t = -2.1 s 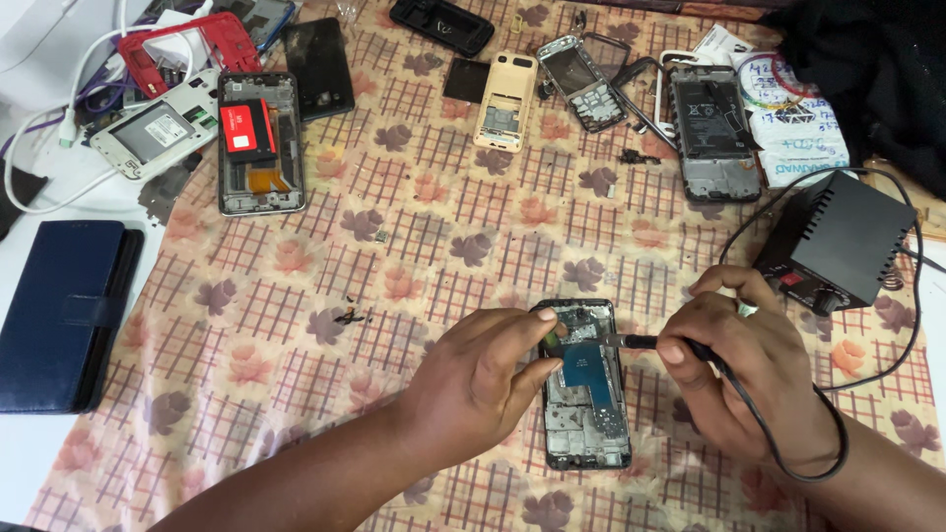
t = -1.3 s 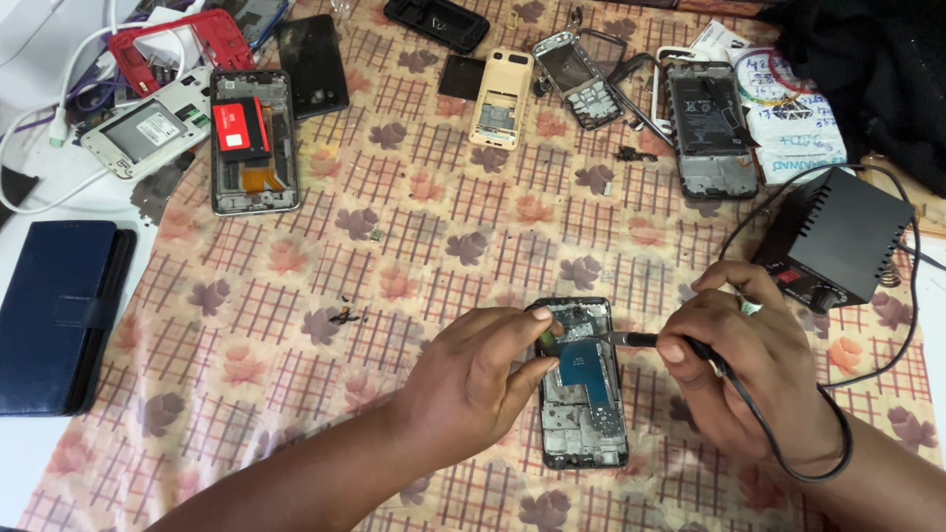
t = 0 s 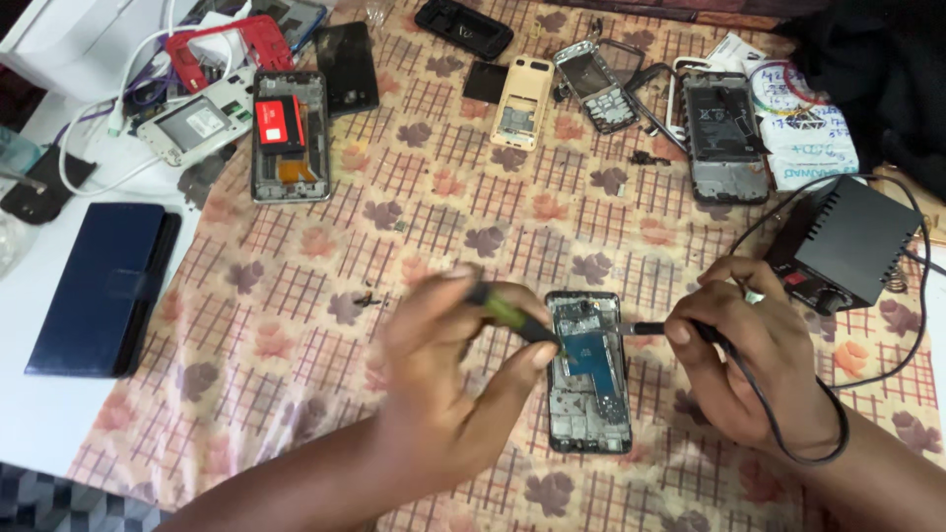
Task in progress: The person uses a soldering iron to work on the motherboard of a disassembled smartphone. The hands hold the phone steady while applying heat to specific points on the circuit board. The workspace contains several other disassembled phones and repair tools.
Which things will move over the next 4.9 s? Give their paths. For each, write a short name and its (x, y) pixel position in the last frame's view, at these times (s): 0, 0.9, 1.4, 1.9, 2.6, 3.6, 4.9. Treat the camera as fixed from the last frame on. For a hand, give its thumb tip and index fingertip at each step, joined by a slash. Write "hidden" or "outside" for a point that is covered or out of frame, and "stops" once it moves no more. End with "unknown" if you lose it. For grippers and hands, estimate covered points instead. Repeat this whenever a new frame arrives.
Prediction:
black corded soldering iron: (659, 328) (664, 308) (646, 322) (648, 319) (663, 317) (680, 329) (682, 333)
green and black screwdriver: (516, 318) hidden hidden hidden (537, 341) (564, 351) (576, 349)
right hand: (677, 321)/(683, 318) (670, 293)/(680, 287) (653, 310)/(662, 303) (652, 310)/(663, 303) (680, 309)/(684, 300) (705, 329)/(707, 316) (697, 325)/(697, 321)

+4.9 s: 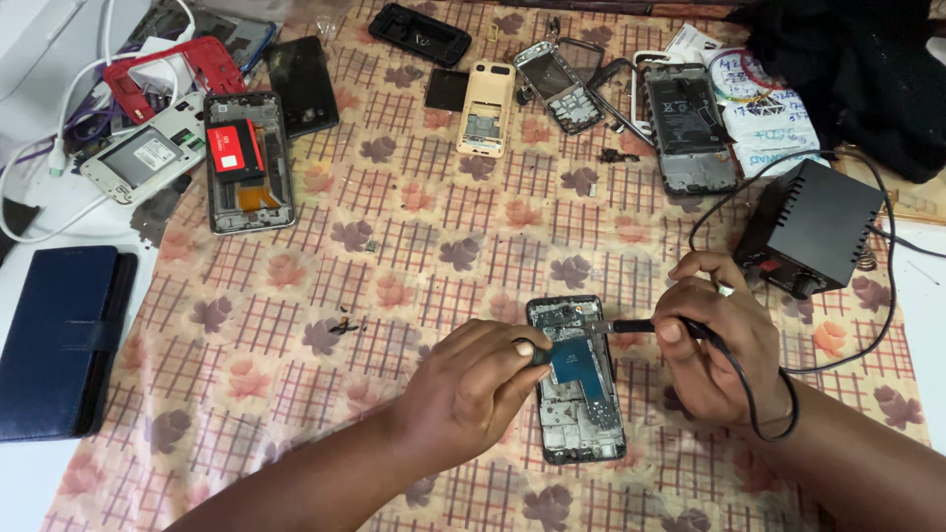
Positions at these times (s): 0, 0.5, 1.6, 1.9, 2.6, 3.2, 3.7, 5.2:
black corded soldering iron: (645, 327) (647, 324) (634, 339) (648, 297) (644, 314) (630, 329) (612, 356) (603, 366)
right hand: (659, 317)/(659, 314) (660, 317)/(663, 311) (641, 343)/(651, 339) (674, 276)/(669, 276) (666, 306)/(663, 295) (641, 328)/(643, 321) (610, 372)/(625, 361) (601, 389)/(619, 376)

